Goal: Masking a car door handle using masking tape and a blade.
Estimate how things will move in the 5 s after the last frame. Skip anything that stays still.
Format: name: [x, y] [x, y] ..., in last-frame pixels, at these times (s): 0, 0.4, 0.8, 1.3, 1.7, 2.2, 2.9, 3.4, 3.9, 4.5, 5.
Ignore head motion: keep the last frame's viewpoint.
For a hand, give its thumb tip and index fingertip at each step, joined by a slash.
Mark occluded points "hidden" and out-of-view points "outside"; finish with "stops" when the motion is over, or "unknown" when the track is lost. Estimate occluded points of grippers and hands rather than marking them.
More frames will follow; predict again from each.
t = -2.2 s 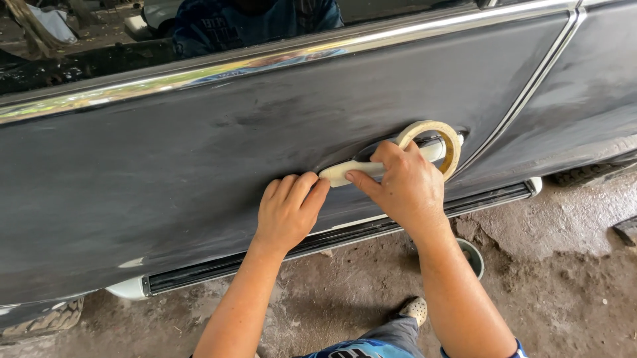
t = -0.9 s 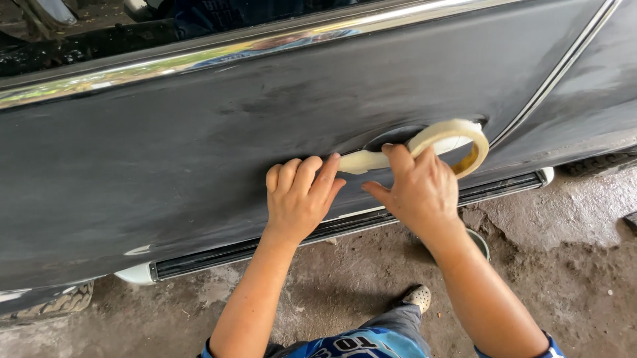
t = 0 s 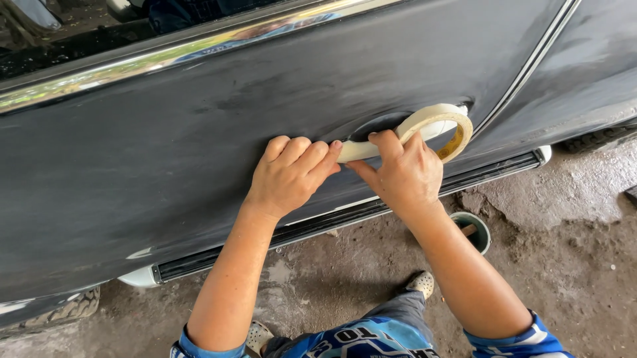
roll of cream masking tape: [436, 134] [434, 133] [434, 135] [434, 136] [438, 136] [424, 205] [449, 213] [440, 211] [412, 209] [400, 199] [392, 189]
short piece of masking tape: hidden hidden hidden hidden hidden hidden hidden [361, 211] [366, 157] [375, 154] [367, 168]
left hand: [339, 169]/[338, 144] [345, 165]/[336, 147] [343, 173]/[333, 152] [330, 172]/[322, 159] [340, 165]/[327, 158] [355, 177]/[353, 154] [439, 205]/[435, 203] [362, 222]/[364, 214] [340, 174]/[353, 167] [341, 169]/[372, 160] [347, 198]/[340, 182]
right hand: [351, 165]/[376, 138] [360, 164]/[374, 139] [363, 167]/[376, 142] [364, 170]/[375, 146] [360, 169]/[381, 143] [420, 242]/[416, 193] [455, 229]/[420, 198] [452, 185]/[447, 189] [418, 209]/[380, 161] [398, 187]/[363, 162] [396, 198]/[363, 164]

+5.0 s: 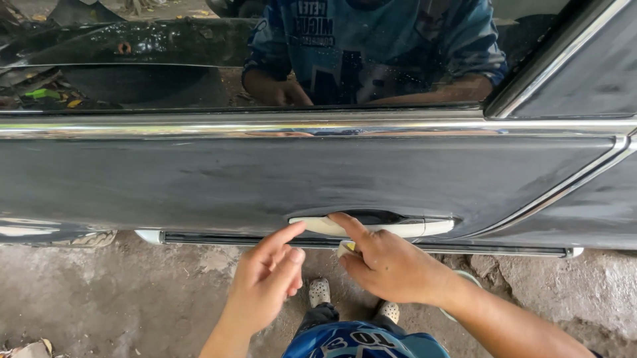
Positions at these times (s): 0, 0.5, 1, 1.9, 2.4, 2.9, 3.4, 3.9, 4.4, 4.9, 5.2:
roll of cream masking tape: [348, 251] [334, 257] [345, 270] [365, 292] [400, 282] [409, 297] [366, 310] [344, 299] [349, 279] [348, 270] [358, 271]
small metal blade: hidden hidden hidden hidden hidden [451, 315] [404, 335] [363, 324] [374, 304] [371, 298] hidden
short piece of masking tape: [328, 223] [317, 222] [318, 220] [314, 216] [312, 213] [312, 213] [312, 213] hidden hidden hidden hidden
short piece of masking tape: hidden hidden hidden hidden hidden [357, 312] [352, 310] [336, 262] [337, 215] [339, 214] [337, 219]
left hand: [294, 249]/[302, 225] [306, 246]/[306, 213] [304, 250]/[313, 216] [317, 228]/[316, 217] [400, 296]/[389, 265] [365, 321]/[362, 328] [345, 356]/[346, 335] [330, 272]/[335, 260] [327, 220]/[337, 217] stops
right hand: [345, 263]/[332, 214] [329, 256]/[324, 213] [328, 257]/[328, 212] [382, 297]/[358, 256] [410, 294]/[394, 246] [424, 267]/[423, 272] [367, 286]/[365, 288] [344, 262]/[342, 263] [357, 253]/[350, 235] [356, 243]/[356, 236] [350, 273]/[352, 248]

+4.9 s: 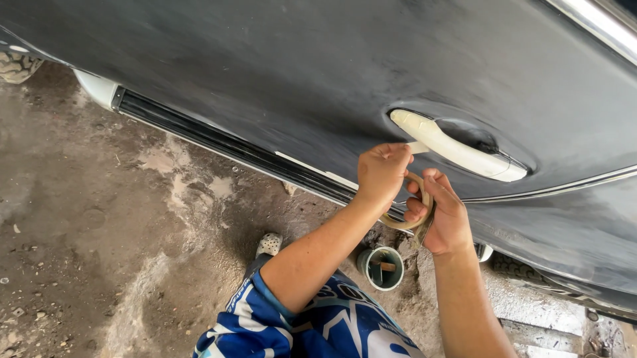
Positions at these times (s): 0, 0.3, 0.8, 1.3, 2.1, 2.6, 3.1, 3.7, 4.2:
roll of cream masking tape: [406, 202] [416, 205] [420, 229] [409, 227] [416, 200] [419, 200] [420, 197] [423, 215] [413, 247]
short piece of masking tape: [418, 148] [416, 152] [423, 165] [410, 166] [419, 153] [419, 153] [423, 155] hidden hidden
left hand: [408, 148]/[412, 150] [408, 151]/[412, 153] [406, 165]/[431, 139] [401, 167]/[400, 169] [414, 143]/[414, 152] [414, 143]/[416, 152] [412, 147]/[416, 150] [404, 157]/[418, 157] [413, 165]/[421, 151]
right hand: [431, 178]/[428, 173] [407, 205]/[415, 183] [465, 192]/[427, 182] [431, 201]/[422, 174] [454, 175]/[435, 154] [456, 175]/[439, 166] [460, 170]/[447, 143] [462, 184]/[436, 164] [475, 222]/[429, 210]

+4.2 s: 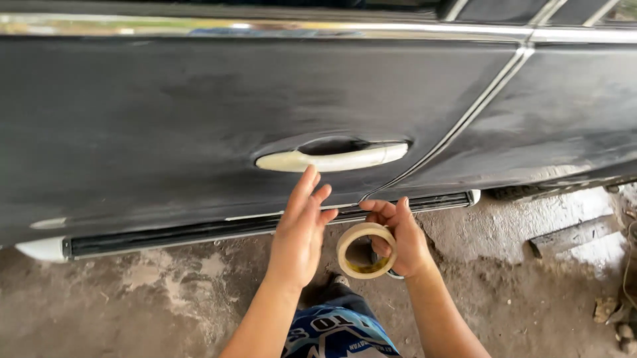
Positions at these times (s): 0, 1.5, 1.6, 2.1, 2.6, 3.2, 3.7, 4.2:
roll of cream masking tape: [366, 251] [428, 223] [424, 233] [430, 215] [420, 206] [423, 182] [429, 181] [430, 183]
longer strip of masking tape: hidden [336, 190] [366, 173] [406, 186] [392, 156] [395, 150] [384, 149] [389, 150]
left hand: [298, 197]/[311, 172] [341, 198]/[339, 194] [335, 180]/[338, 179] [391, 182]/[390, 187] [378, 150]/[372, 144] [380, 141]/[373, 147] [370, 146]/[365, 148] [376, 142]/[371, 145]
right hand: [408, 198]/[365, 206] [456, 203]/[451, 207] [449, 210]/[440, 210] [442, 197]/[425, 190] [425, 206]/[397, 192] [417, 193]/[413, 138] [425, 192]/[415, 138] [423, 194]/[412, 140]

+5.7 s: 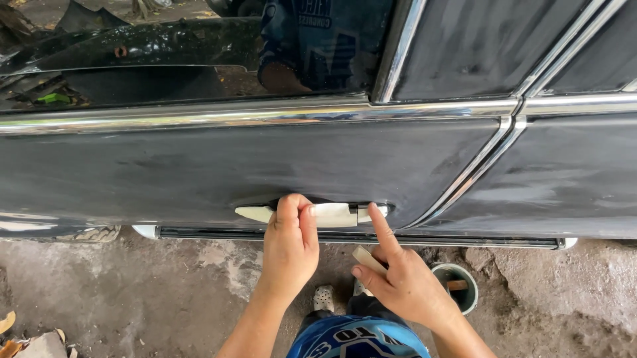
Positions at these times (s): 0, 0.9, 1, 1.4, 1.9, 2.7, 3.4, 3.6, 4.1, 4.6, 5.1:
roll of cream masking tape: [370, 264] [366, 263] [367, 262] [372, 249] [357, 238] [353, 237] [356, 236] [368, 246] [395, 278] [361, 287] [307, 325]
left hand: [311, 206]/[307, 206] [325, 204]/[320, 208] [325, 204]/[320, 208] [325, 204]/[317, 208] [324, 202]/[316, 214] [331, 225]/[330, 206] [340, 228]/[331, 212] [342, 230]/[330, 214] [350, 236]/[343, 215] [351, 295]/[328, 252] [322, 304]/[315, 290]
right hand: [357, 271]/[376, 199] [354, 274]/[371, 201] [354, 274]/[370, 200] [350, 267]/[353, 202] [343, 248]/[346, 198] [350, 247]/[349, 202] [352, 243]/[348, 199] [357, 256]/[355, 203] [388, 291]/[388, 230] [375, 276]/[362, 240] [351, 328]/[342, 324]

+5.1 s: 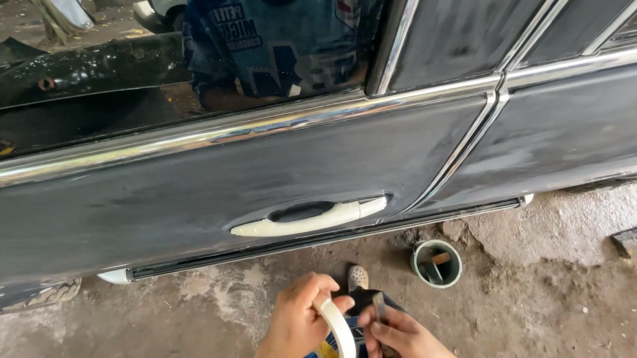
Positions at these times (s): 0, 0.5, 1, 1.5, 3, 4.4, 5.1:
roll of cream masking tape: [335, 330] [346, 288] [345, 287] [342, 290] [362, 303] [465, 244] [438, 229]
small metal blade: [380, 316] [386, 265] [402, 261] [390, 235] [401, 317] hidden hidden
left hand: [345, 305]/[335, 293] [361, 258]/[329, 254] [358, 255]/[330, 253] [355, 260]/[325, 258] [369, 283]/[353, 257] [378, 239]/[374, 244] [372, 220]/[364, 228]
right hand: [373, 323]/[363, 322] [394, 283]/[395, 250] [399, 265]/[396, 252] [382, 232]/[389, 219] [377, 327]/[378, 317] [457, 255]/[428, 238] [452, 230]/[406, 211]

